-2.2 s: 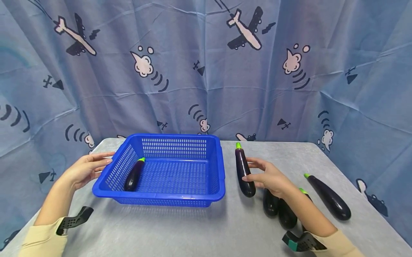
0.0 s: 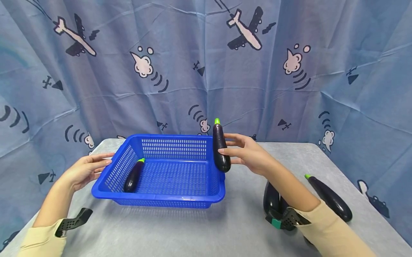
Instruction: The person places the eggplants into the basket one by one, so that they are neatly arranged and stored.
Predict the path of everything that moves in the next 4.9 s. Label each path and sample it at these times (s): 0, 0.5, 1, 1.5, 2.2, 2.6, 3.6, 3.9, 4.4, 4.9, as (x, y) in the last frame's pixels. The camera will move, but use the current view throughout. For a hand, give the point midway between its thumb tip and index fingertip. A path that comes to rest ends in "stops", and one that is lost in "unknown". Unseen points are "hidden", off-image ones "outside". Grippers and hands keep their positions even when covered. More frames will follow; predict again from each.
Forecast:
dark purple eggplant: (221, 147) (213, 145) (201, 144) (191, 144) (180, 142) (171, 143) (153, 156) (150, 159) (152, 166) (151, 172)
right hand: (228, 142) (221, 139) (209, 137) (199, 137) (187, 135) (178, 136) (159, 150) (158, 153) (156, 162) (157, 168)

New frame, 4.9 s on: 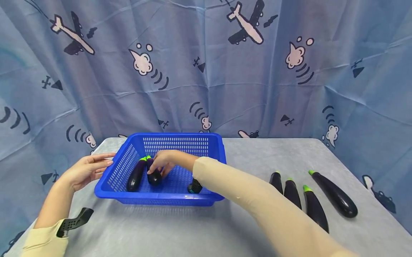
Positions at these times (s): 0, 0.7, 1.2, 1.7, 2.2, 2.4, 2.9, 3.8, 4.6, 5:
right hand: (159, 167) (153, 170) (153, 174) (156, 169) (159, 169) (160, 169) (157, 171) (163, 165) (164, 157) (166, 157)

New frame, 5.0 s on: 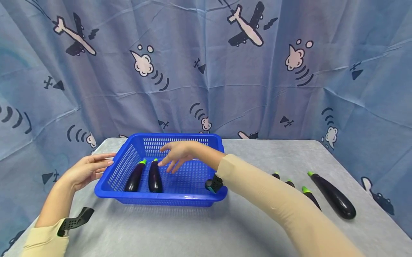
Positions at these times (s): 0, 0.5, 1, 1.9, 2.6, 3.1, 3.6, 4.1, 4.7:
right hand: (166, 158) (167, 156) (173, 154) (186, 149) (202, 153) (222, 154) (246, 155) (265, 157) (277, 164)

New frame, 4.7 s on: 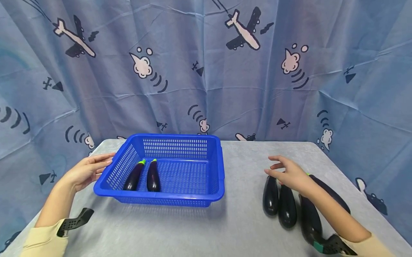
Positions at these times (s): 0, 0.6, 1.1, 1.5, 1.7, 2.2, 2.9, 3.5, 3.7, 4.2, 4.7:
dark purple eggplant: (270, 195) (269, 194) (265, 192) (263, 191) (263, 189) (261, 182) (253, 168) (237, 162) (232, 160) (223, 156) (215, 152)
right hand: (274, 164) (272, 175) (269, 180) (265, 180) (265, 178) (265, 171) (259, 156) (243, 149) (239, 147) (230, 143) (221, 140)

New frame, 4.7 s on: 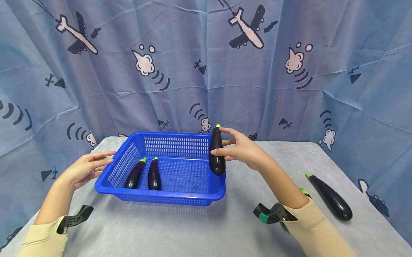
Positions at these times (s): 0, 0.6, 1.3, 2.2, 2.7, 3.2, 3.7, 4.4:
dark purple eggplant: (217, 151) (203, 145) (191, 145) (181, 150) (173, 153) (168, 161) (164, 173) (158, 174)
right hand: (223, 139) (210, 134) (196, 134) (186, 140) (179, 143) (173, 153) (172, 163) (169, 169)

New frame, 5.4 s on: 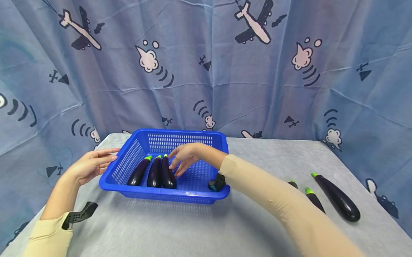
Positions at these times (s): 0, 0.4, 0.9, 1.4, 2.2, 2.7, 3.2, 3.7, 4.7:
right hand: (176, 163) (177, 159) (178, 156) (179, 155) (180, 156) (185, 153) (192, 152) (206, 155) (245, 166)

